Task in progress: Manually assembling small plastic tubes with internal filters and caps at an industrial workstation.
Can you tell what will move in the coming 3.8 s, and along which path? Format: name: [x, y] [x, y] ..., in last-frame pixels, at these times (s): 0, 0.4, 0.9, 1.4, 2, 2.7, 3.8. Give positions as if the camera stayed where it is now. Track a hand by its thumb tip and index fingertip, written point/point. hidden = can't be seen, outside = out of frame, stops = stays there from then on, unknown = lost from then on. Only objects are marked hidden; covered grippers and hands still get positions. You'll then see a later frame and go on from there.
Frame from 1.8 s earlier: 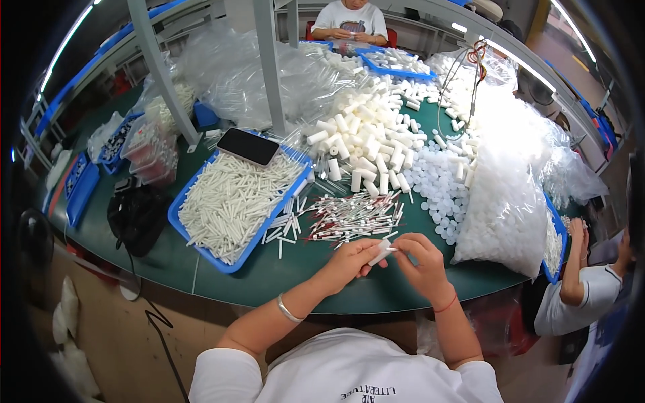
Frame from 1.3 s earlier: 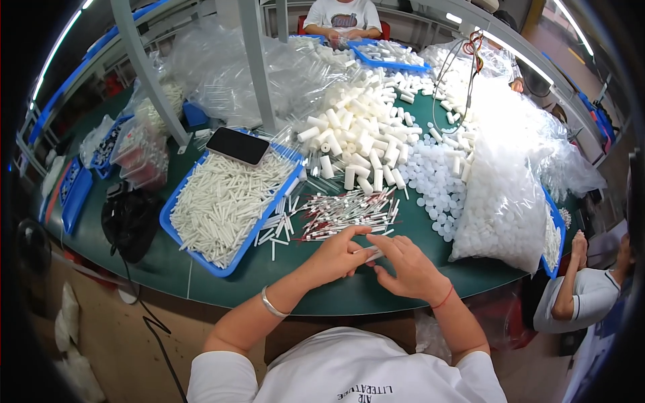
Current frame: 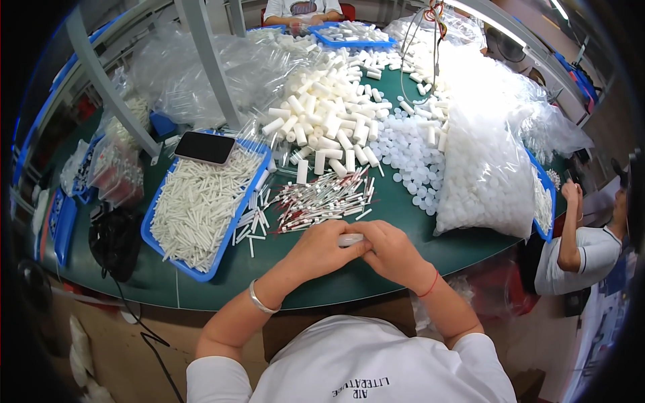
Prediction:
white foam cylinder: [350, 240] [368, 238] [361, 251] [359, 257] [431, 298] hidden hidden
left hand: [363, 240]/[351, 238] [363, 227]/[366, 249] [357, 238]/[359, 262] [358, 231]/[365, 259] [395, 260]/[393, 261] [360, 234]/[360, 233] [362, 225]/[362, 220]
right hand: [359, 247]/[353, 226] [366, 246]/[361, 229] [360, 250]/[340, 234] [370, 241]/[347, 229] [421, 312]/[439, 283] [420, 263]/[420, 259] [394, 231]/[395, 226]

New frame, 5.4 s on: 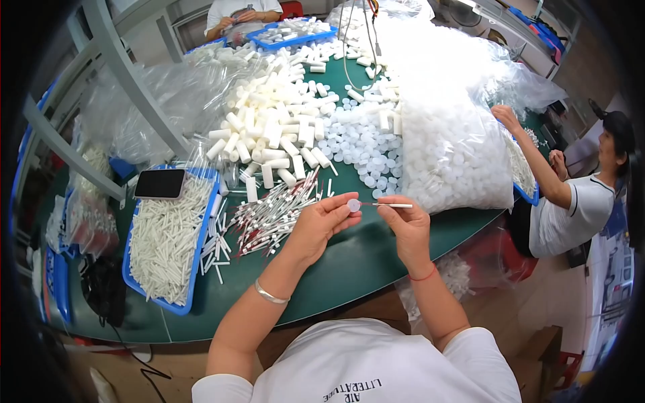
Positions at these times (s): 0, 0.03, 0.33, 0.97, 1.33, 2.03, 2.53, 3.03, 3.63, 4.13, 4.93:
white foam cylinder: hidden hidden hidden hidden hidden hidden [336, 197] [314, 243] [310, 232] [324, 208] [311, 251]
thin white stick with wires: [394, 206] [393, 206] [381, 218] [369, 217] [367, 209] [382, 188] [349, 189] hidden hidden hidden hidden
translucent round cap: [354, 206] [352, 206] [343, 211] [348, 221] [346, 214] [370, 199] [349, 216] [327, 233] hidden hidden hidden
left hand: [349, 203]/[355, 194] [346, 207]/[353, 198] [336, 213]/[342, 201] [340, 224]/[346, 214] [341, 219]/[342, 207] [323, 163]/[327, 161] [342, 201]/[339, 188] [316, 232]/[323, 229] [292, 207]/[278, 190] [249, 180]/[246, 163] [329, 251]/[316, 251]
right hand: [383, 209]/[381, 200] [380, 210]/[379, 201] [366, 223]/[368, 213] [355, 225]/[356, 218] [353, 215]/[352, 213] [375, 191]/[369, 195] [353, 196]/[352, 187] [332, 234]/[329, 228] [318, 241]/[310, 224] [329, 218]/[326, 203] [322, 261]/[308, 234]

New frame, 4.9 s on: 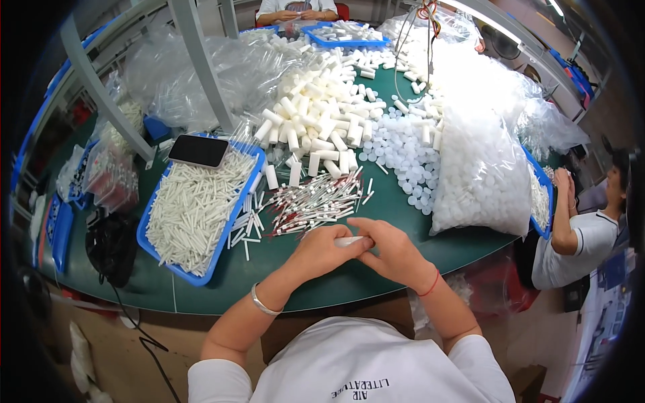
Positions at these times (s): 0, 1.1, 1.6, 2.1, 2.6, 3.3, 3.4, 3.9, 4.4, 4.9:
white foam cylinder: [349, 241] [358, 260] [355, 255] [441, 305] hidden hidden hidden hidden hidden hidden
thin white stick with wires: hidden hidden hidden hidden hidden hidden hidden [367, 199] [345, 220] [335, 235]
left hand: [366, 244]/[349, 244] [359, 239]/[362, 263] [349, 224]/[369, 250] [378, 262]/[378, 259] [352, 245]/[347, 219] [270, 189]/[266, 187] [262, 196]/[259, 197] [252, 235]/[253, 229] [262, 233]/[261, 228] [326, 241]/[332, 235]
right hand: [358, 252]/[352, 223] [367, 244]/[344, 231] [355, 281]/[362, 232] [434, 315]/[447, 293] [429, 322]/[431, 314] [347, 191]/[345, 189] [349, 189]/[348, 187] [375, 201]/[374, 195] [354, 223]/[353, 215] [346, 240]/[345, 234]

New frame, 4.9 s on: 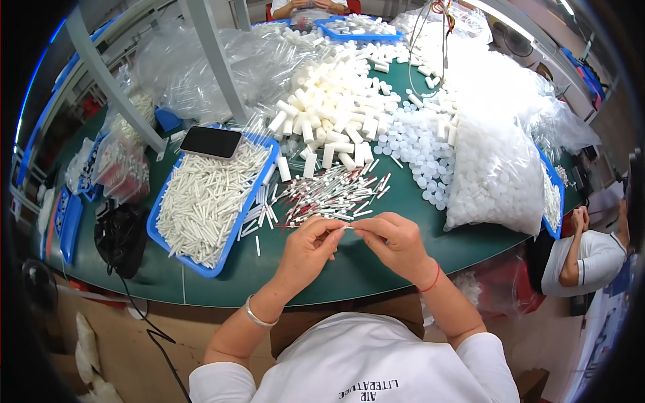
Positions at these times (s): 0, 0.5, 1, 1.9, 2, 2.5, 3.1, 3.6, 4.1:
white foam cylinder: [347, 161] [347, 161] [347, 161] [347, 161] [347, 161] [347, 161] [347, 161] [351, 156] [374, 207]
thin white stick with wires: [350, 228] [367, 235] [401, 230] [436, 218] [435, 219] [424, 224] [428, 209] [434, 196] [391, 199]
translucent round cap: hidden hidden hidden [398, 213] [398, 213] [402, 222] [411, 206] [417, 204] [395, 199]
left hand: [340, 233]/[346, 227] [349, 242]/[353, 234] [398, 196]/[399, 189] [402, 225]/[405, 205] [400, 226]/[405, 205] [400, 228]/[402, 214] [410, 216]/[408, 199] [349, 160]/[354, 153] [378, 216]/[380, 199]
right hand: [361, 233]/[359, 227] [375, 241]/[367, 219] [410, 239]/[409, 229] [427, 219]/[427, 212] [426, 221]/[427, 212] [415, 226]/[415, 220] [417, 211]/[412, 207] [426, 198]/[418, 199] [392, 206]/[394, 199]

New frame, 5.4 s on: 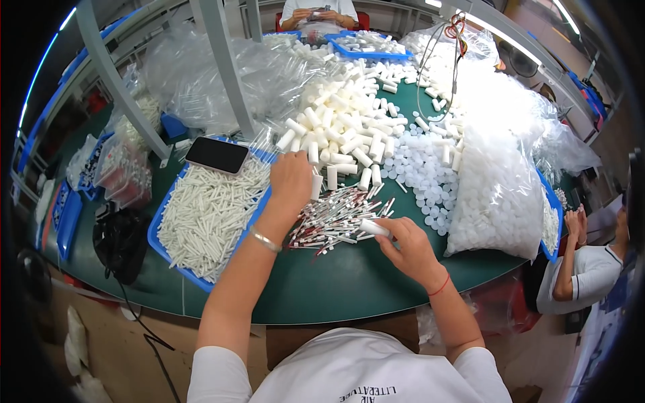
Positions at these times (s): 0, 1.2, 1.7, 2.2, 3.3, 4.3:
white foam cylinder: [375, 229] [373, 250] [388, 257] [375, 265] [400, 303] hidden
left hand: [314, 171]/[309, 162] [387, 256]/[374, 250] [381, 243]/[383, 264] [369, 243]/[372, 272] [400, 267]/[413, 294] [312, 213]/[312, 203]
right hand: [380, 239]/[379, 224] [379, 262]/[376, 228] [386, 257]/[374, 245] [380, 256]/[356, 248] [394, 313]/[408, 280] [413, 259]/[415, 255]

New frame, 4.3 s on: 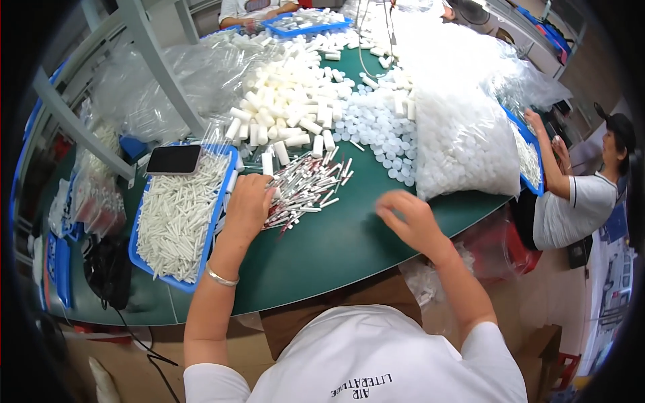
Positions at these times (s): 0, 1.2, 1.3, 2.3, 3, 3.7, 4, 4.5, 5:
white foam cylinder: hidden [300, 197] [313, 202] [329, 209] [365, 208] [380, 182] [352, 189] [346, 199] [354, 215]
thin white stick with wires: hidden [347, 177] [347, 176] [347, 200] [380, 209] [429, 185] [413, 190] [401, 198] [393, 201]
translucent round cap: hidden hidden hidden hidden hidden [390, 183] [378, 188] [373, 198] [374, 202]
left hand: [272, 192]/[270, 182] [296, 197]/[294, 188] [314, 202]/[313, 193] [337, 204]/[337, 197] [371, 207]/[372, 200] [387, 186]/[387, 177] [377, 192]/[378, 181] [370, 202]/[371, 190] [372, 210]/[373, 195]
right hand: [383, 215]/[385, 211] [351, 165]/[353, 160] [350, 167]/[353, 162] [362, 202]/[361, 198] [378, 211]/[380, 196] [420, 186]/[419, 181] [402, 191]/[403, 184] [392, 202]/[394, 195] [379, 201]/[377, 200]

